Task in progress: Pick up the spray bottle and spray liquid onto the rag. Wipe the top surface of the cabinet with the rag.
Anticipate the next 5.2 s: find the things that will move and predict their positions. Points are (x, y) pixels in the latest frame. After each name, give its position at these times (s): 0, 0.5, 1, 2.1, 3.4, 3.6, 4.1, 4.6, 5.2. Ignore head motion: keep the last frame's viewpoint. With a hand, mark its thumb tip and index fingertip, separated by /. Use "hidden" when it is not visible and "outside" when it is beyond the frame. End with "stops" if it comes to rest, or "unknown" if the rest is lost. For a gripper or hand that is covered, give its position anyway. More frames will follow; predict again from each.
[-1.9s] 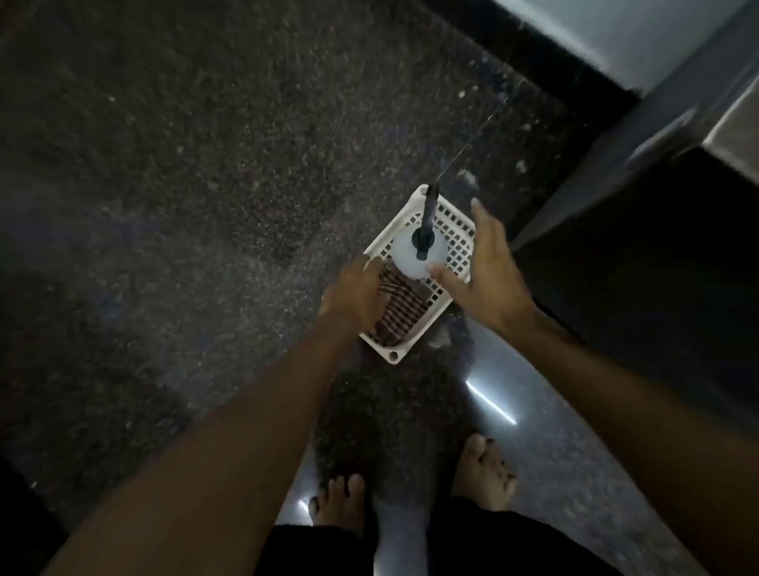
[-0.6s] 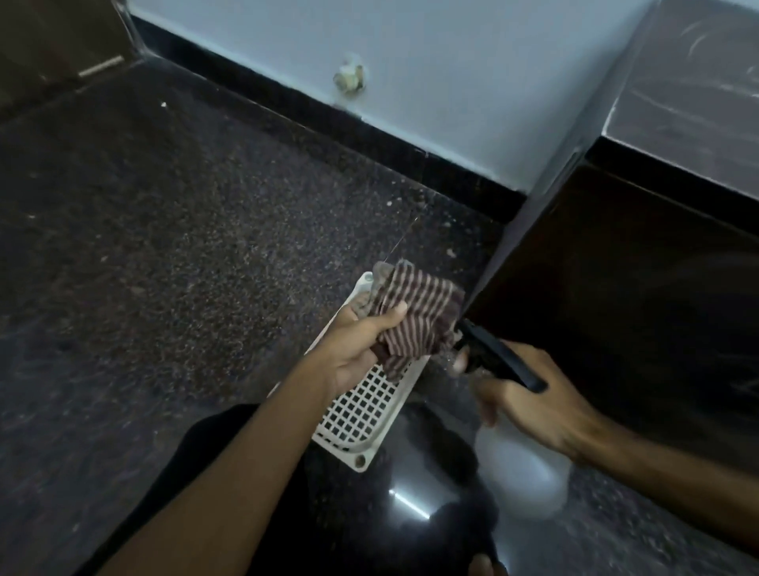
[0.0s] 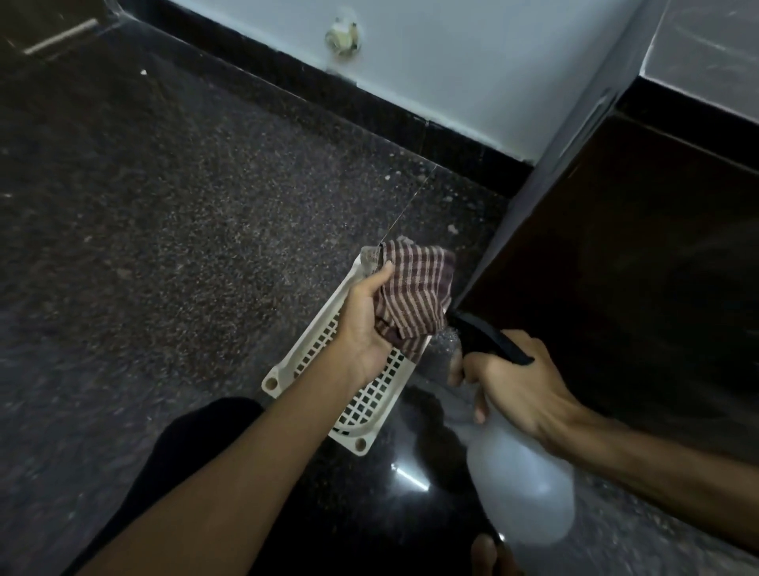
translucent spray bottle with black trigger head: (517, 463) (507, 437) (509, 458) (515, 432) (470, 435) (434, 375) (376, 324) (394, 308) (394, 308)
brown checked rag: (415, 291) (412, 296) (405, 291) (410, 301) (374, 292) (336, 271) (302, 271) (319, 248) (581, 140)
left hand: (398, 269)/(415, 272) (391, 272)/(407, 276) (386, 267)/(402, 271) (395, 273)/(411, 278) (361, 265)/(372, 272) (325, 249)/(333, 255) (295, 250)/(298, 253) (314, 234)/(304, 232) (553, 119)/(487, 129)
right hand: (462, 376)/(454, 382) (463, 347)/(458, 353) (449, 370)/(449, 376) (460, 350)/(456, 354) (433, 360)/(429, 366) (421, 311)/(409, 299) (364, 262)/(373, 268) (398, 323)/(428, 262) (727, 120)/(571, 185)

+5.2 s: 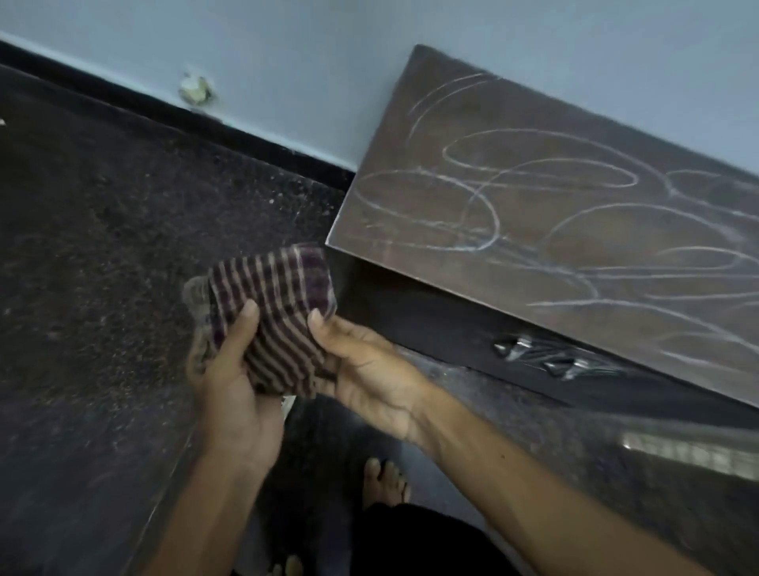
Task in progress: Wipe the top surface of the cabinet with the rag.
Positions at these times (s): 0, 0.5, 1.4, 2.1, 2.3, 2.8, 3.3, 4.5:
brown checked rag: (273, 315) (513, 176) (434, 64) (447, 68) (445, 68) (453, 59) (478, 127) (400, 229)
left hand: (256, 311)/(250, 288) (479, 120)/(471, 138) (380, 84)/(390, 61) (383, 49)/(430, 27) (392, 49)/(430, 29) (394, 37)/(428, 21) (424, 78)/(448, 59) (438, 128)/(449, 54)
right hand: (304, 321)/(287, 320) (539, 184)/(513, 171) (438, 62)/(460, 59) (436, 75)/(473, 69) (400, 72)/(429, 72) (435, 78)/(441, 62) (470, 164)/(475, 114) (379, 248)/(357, 241)

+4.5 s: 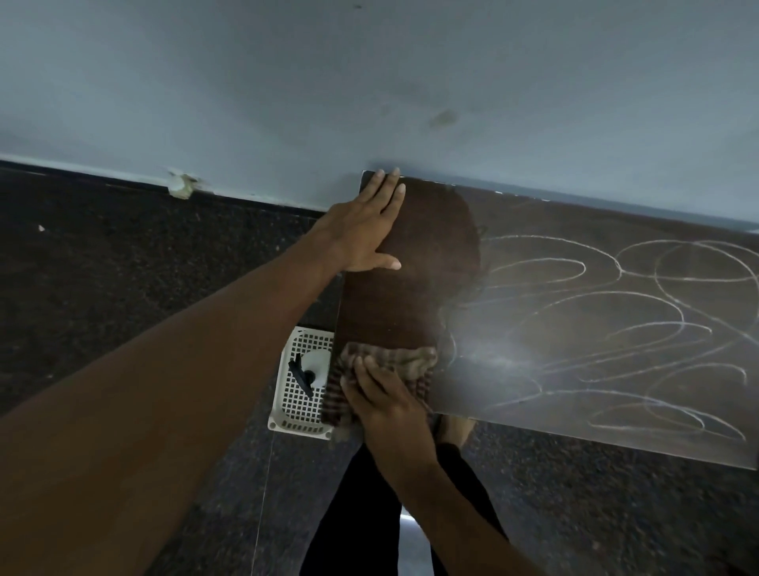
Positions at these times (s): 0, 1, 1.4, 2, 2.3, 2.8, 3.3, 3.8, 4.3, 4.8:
brown checked rag: (377, 374) (435, 324) (412, 389) (354, 360) (437, 336) (434, 356) (477, 216) (457, 299) (444, 196) (491, 204)
left hand: (398, 261)/(397, 178) (395, 264)/(396, 181) (395, 263)/(396, 180) (394, 266)/(395, 182) (396, 265)/(395, 181) (395, 285)/(397, 182) (389, 320)/(401, 200) (390, 317)/(400, 196) (393, 316)/(397, 194) (396, 320)/(394, 188)
right hand: (362, 410)/(347, 388) (433, 356)/(423, 321) (401, 428)/(384, 404) (326, 396)/(317, 381) (434, 362)/(423, 331) (423, 396)/(424, 359) (485, 235)/(478, 207) (464, 329)/(456, 287) (443, 204)/(439, 187) (508, 214)/(495, 188)

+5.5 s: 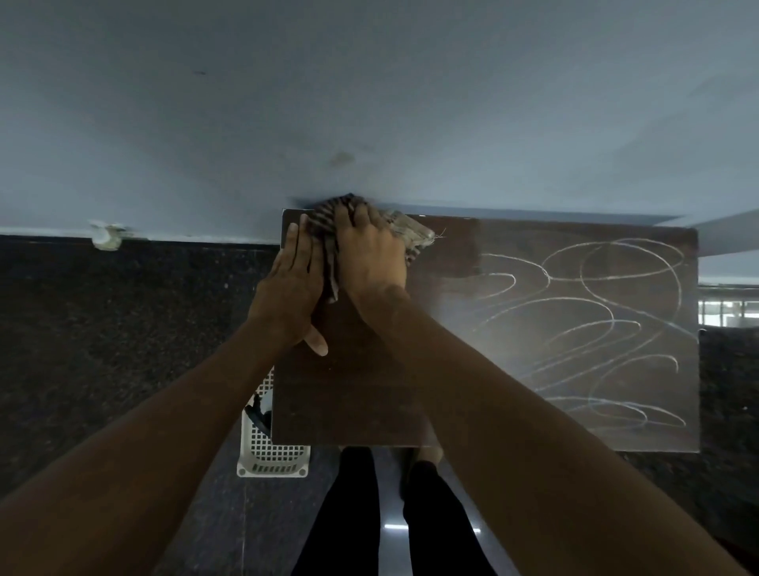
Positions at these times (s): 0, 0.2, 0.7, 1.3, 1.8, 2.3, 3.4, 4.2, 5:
brown checked rag: (358, 226) (399, 232) (415, 231) (412, 313) (399, 336) (452, 285) (454, 415) (422, 420) (442, 420)
left hand: (331, 359)/(312, 229) (334, 360)/(312, 226) (332, 358)/(310, 225) (329, 361)/(313, 225) (327, 363)/(312, 229) (347, 374)/(341, 239) (344, 371)/(342, 236) (341, 376)/(349, 247) (340, 377)/(350, 250)
right hand: (348, 236)/(350, 207) (408, 237)/(398, 208) (413, 233)/(407, 217) (417, 346)/(401, 307) (374, 367)/(378, 323) (458, 306)/(449, 271) (447, 449)/(431, 416) (413, 455)/(400, 424) (443, 465)/(440, 425)

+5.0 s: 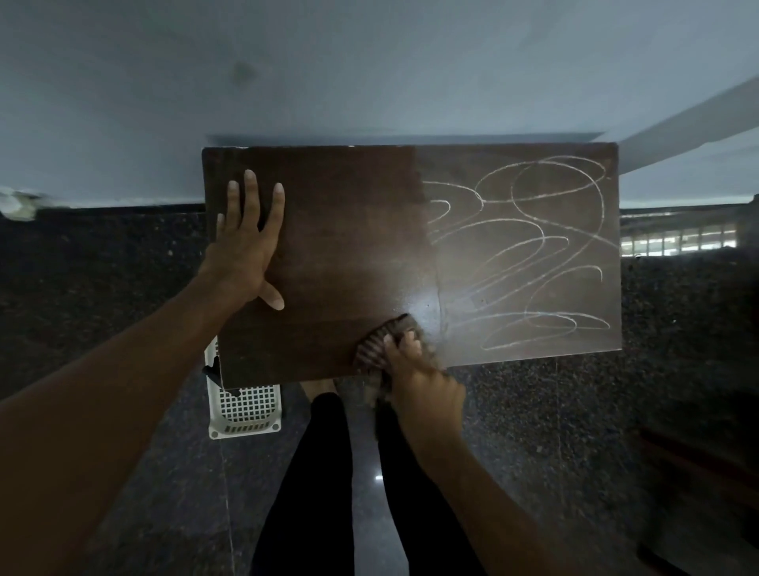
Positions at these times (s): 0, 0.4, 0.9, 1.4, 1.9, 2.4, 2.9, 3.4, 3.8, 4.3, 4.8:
brown checked rag: (389, 347) (376, 316) (422, 292) (422, 344) (407, 201) (419, 285) (398, 187) (429, 185) (389, 215) (474, 159) (459, 167)
left hand: (283, 314)/(277, 184) (284, 315)/(277, 184) (337, 313)/(276, 185) stops
right hand: (393, 386)/(388, 351) (379, 339)/(377, 304) (438, 305)/(429, 279) (429, 368)/(421, 347) (428, 192)/(429, 190) (432, 305)/(426, 278) (410, 186)/(414, 176) (449, 179)/(446, 167) (392, 236)/(388, 209) (497, 158)/(487, 154) (482, 164)/(469, 154)

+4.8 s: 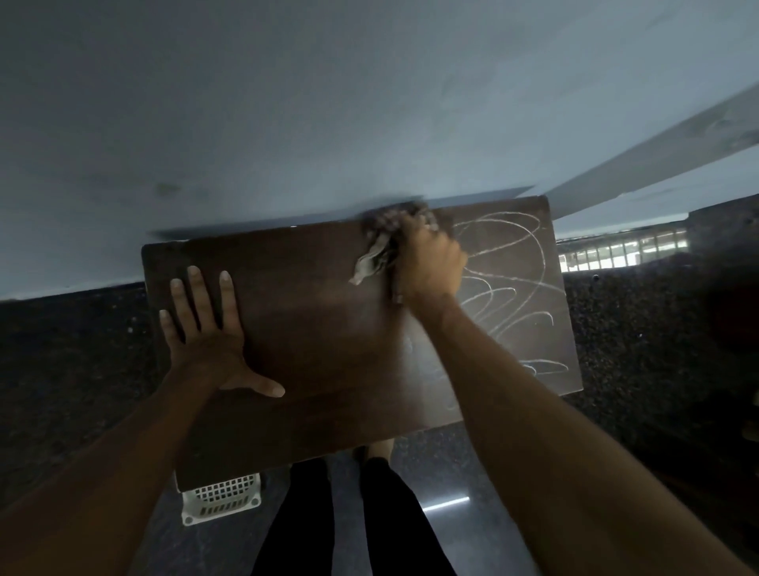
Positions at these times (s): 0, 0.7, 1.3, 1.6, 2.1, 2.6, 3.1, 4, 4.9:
brown checked rag: (398, 238) (360, 354) (414, 271) (372, 378) (442, 223) (393, 268) (386, 253) (406, 314) (416, 369)
right hand: (419, 234)/(407, 224) (372, 377)/(360, 342) (432, 276)/(423, 258) (371, 401)/(362, 368) (477, 223)/(460, 212) (411, 284)/(401, 262) (409, 255)/(400, 246) (422, 326)/(415, 290) (431, 383)/(423, 358)

